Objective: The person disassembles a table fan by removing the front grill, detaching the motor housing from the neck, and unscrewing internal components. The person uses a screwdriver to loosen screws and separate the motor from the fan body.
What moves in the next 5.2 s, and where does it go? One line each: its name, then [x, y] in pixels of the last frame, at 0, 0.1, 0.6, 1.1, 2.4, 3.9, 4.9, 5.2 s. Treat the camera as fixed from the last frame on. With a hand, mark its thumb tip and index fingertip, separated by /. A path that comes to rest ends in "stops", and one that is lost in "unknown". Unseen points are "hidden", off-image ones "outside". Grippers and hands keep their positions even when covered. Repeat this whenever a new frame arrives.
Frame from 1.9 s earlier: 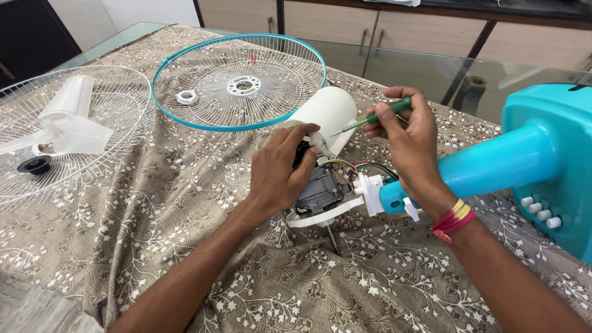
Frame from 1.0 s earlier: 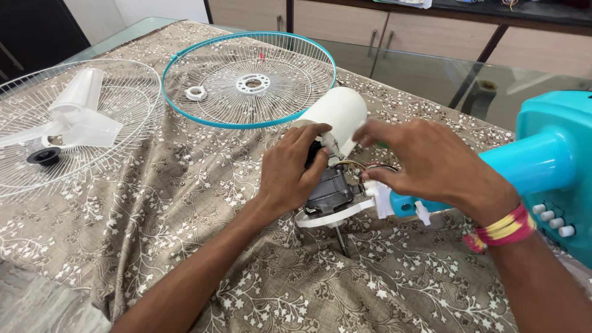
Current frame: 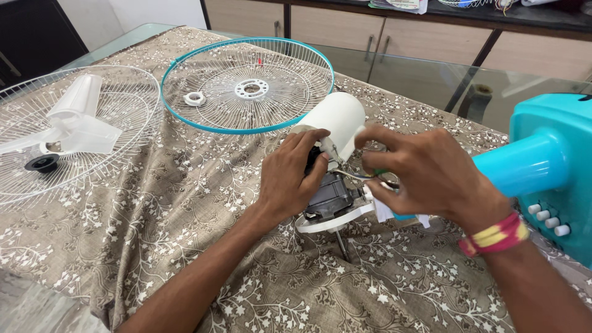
green-handled screwdriver: [379, 172] [387, 176] [391, 183] [426, 108] [375, 129] [362, 136] [361, 135] [358, 132]
turquoise table fan body with motor: [490, 172] [489, 172] [490, 173] [487, 174] [489, 175] [476, 176] [481, 176] [481, 177]
left hand: [323, 156]/[323, 136] [323, 156]/[323, 136] [320, 156]/[320, 135] [321, 156]/[321, 134] [320, 156]/[327, 136] [314, 147]/[315, 140] stops
right hand: [371, 186]/[376, 171] [368, 199]/[376, 183] [381, 198]/[367, 185] [404, 117]/[390, 115] [389, 113]/[385, 120] [374, 135]/[356, 133] [369, 136]/[364, 131] [364, 134]/[355, 127]

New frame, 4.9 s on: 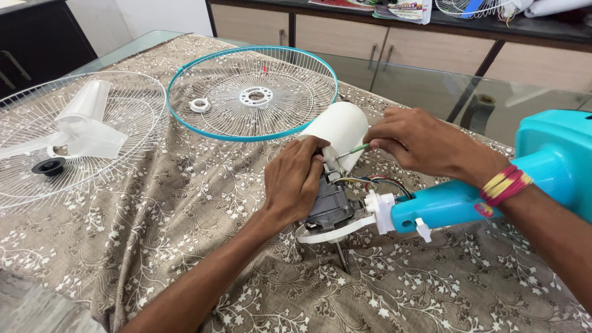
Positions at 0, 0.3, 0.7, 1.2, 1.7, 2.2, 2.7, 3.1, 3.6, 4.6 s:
green-handled screwdriver: [364, 146] [362, 143] [369, 147] [377, 156] [377, 151] [366, 143] [357, 144] [360, 134] [363, 157] [408, 186]
turquoise table fan body with motor: [486, 190] [486, 190] [486, 192] [486, 192] [485, 193] [485, 195] [485, 195] [488, 194] [491, 196] [497, 209]
left hand: [318, 159]/[321, 149] [319, 157]/[322, 148] [318, 157]/[323, 149] [317, 159]/[323, 149] [316, 159]/[321, 150] [317, 159]/[321, 149] [317, 158]/[321, 150] [319, 157]/[323, 148] [321, 156]/[325, 146] [332, 158]/[331, 146]
right hand: [373, 147]/[368, 142] [368, 146]/[359, 138] [373, 148]/[370, 140] [370, 166]/[366, 151] [362, 162]/[361, 151] [347, 155]/[348, 148] [344, 162]/[347, 156] [337, 162]/[340, 154] [365, 161]/[353, 150] [414, 177]/[419, 177]

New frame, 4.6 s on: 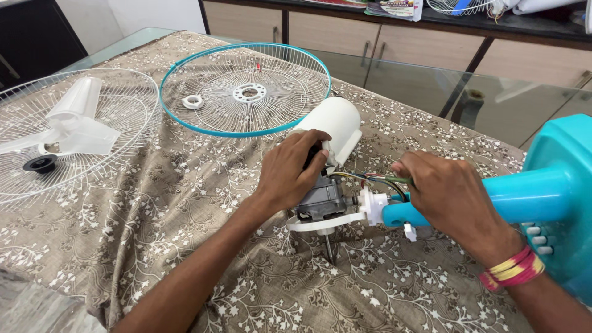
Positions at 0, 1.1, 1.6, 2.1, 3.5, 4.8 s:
green-handled screwdriver: [398, 179] [451, 239] [487, 232] [519, 227] [493, 168] [549, 189]
turquoise table fan body with motor: [483, 200] [508, 225] [496, 211] [478, 190] [459, 164] [489, 163]
left hand: [323, 153]/[322, 141] [351, 164]/[351, 166] [343, 164]/[343, 169] [330, 164]/[331, 175] [323, 164]/[322, 172] [311, 154]/[311, 155]
right hand: [404, 170]/[408, 171] [461, 196]/[472, 205] [514, 199]/[498, 208] [484, 224]/[468, 224] [466, 150]/[468, 174] [515, 195]/[506, 171]

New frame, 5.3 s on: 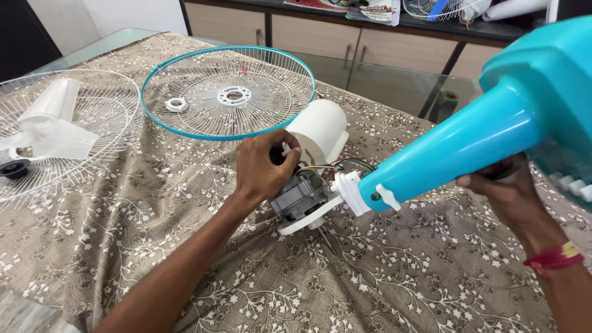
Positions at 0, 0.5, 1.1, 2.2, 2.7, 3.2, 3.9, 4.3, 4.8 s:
green-handled screwdriver: [495, 170] [479, 161] [450, 182] [469, 155] [455, 165] [439, 161] [425, 169] [368, 184] [364, 201]
turquoise table fan body with motor: [453, 151] [446, 149] [440, 154] [435, 153] [418, 149] [414, 158] [406, 160] [416, 179] [418, 182]
left hand: [295, 150]/[294, 149] [300, 155]/[296, 150] [311, 163]/[302, 153] [304, 153]/[294, 146] [304, 130]/[294, 133] [315, 149]/[310, 136] [286, 126]/[300, 110] [286, 139]/[299, 125] [309, 205]/[291, 186]
right hand: [459, 178]/[470, 166] [449, 149]/[452, 154] [450, 150]/[433, 162] [438, 135]/[436, 157] [437, 138]/[439, 165] [426, 141]/[411, 177] [396, 169]/[405, 182] [345, 193]/[349, 164] [361, 211]/[340, 164]

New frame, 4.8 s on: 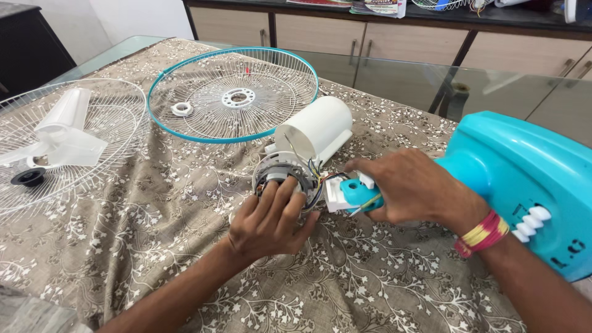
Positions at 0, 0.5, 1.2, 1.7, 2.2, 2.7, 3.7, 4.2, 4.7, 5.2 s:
green-handled screwdriver: [370, 203] [376, 207] [377, 214] [375, 222] [375, 222] [379, 216] [369, 260] [368, 258] [369, 250] [345, 258]
left hand: [314, 208]/[295, 190] [304, 226]/[308, 212] [311, 241]/[300, 215] [294, 212]/[291, 190] [302, 242]/[315, 233] [301, 247]/[296, 243] [295, 247]/[311, 247] [297, 239]/[315, 246] [298, 241]/[313, 246] [298, 242]/[313, 241]
right hand: [367, 213]/[345, 165] [371, 219]/[343, 171] [370, 226]/[344, 169] [373, 227]/[345, 172] [370, 227]/[347, 178] [376, 218]/[371, 183] [347, 268]/[344, 258] [343, 259]/[339, 253] [341, 252]/[337, 242] [337, 257]/[327, 245]

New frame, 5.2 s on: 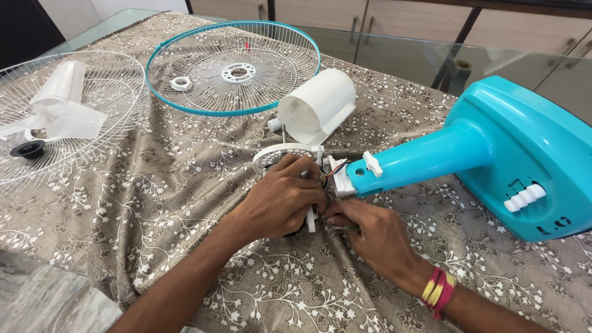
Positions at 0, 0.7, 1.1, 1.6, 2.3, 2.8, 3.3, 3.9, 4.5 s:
green-handled screwdriver: [346, 223] [344, 217] [341, 220] [339, 221] [342, 221] [337, 232] [334, 229] stops
left hand: [301, 207]/[315, 207] [303, 208]/[313, 205] [307, 207]/[316, 199] [309, 244]/[323, 194] [302, 240]/[309, 200] [293, 236]/[304, 201] [305, 244]/[309, 210] [293, 223]/[302, 211] [294, 219]/[297, 204]
right hand: [338, 222]/[329, 211] [325, 220]/[328, 212] [325, 222]/[329, 215] [322, 222]/[326, 214] [321, 222]/[324, 217] [316, 227]/[319, 220] [319, 224]/[317, 217] [312, 223]/[313, 219] [311, 216]/[310, 209]

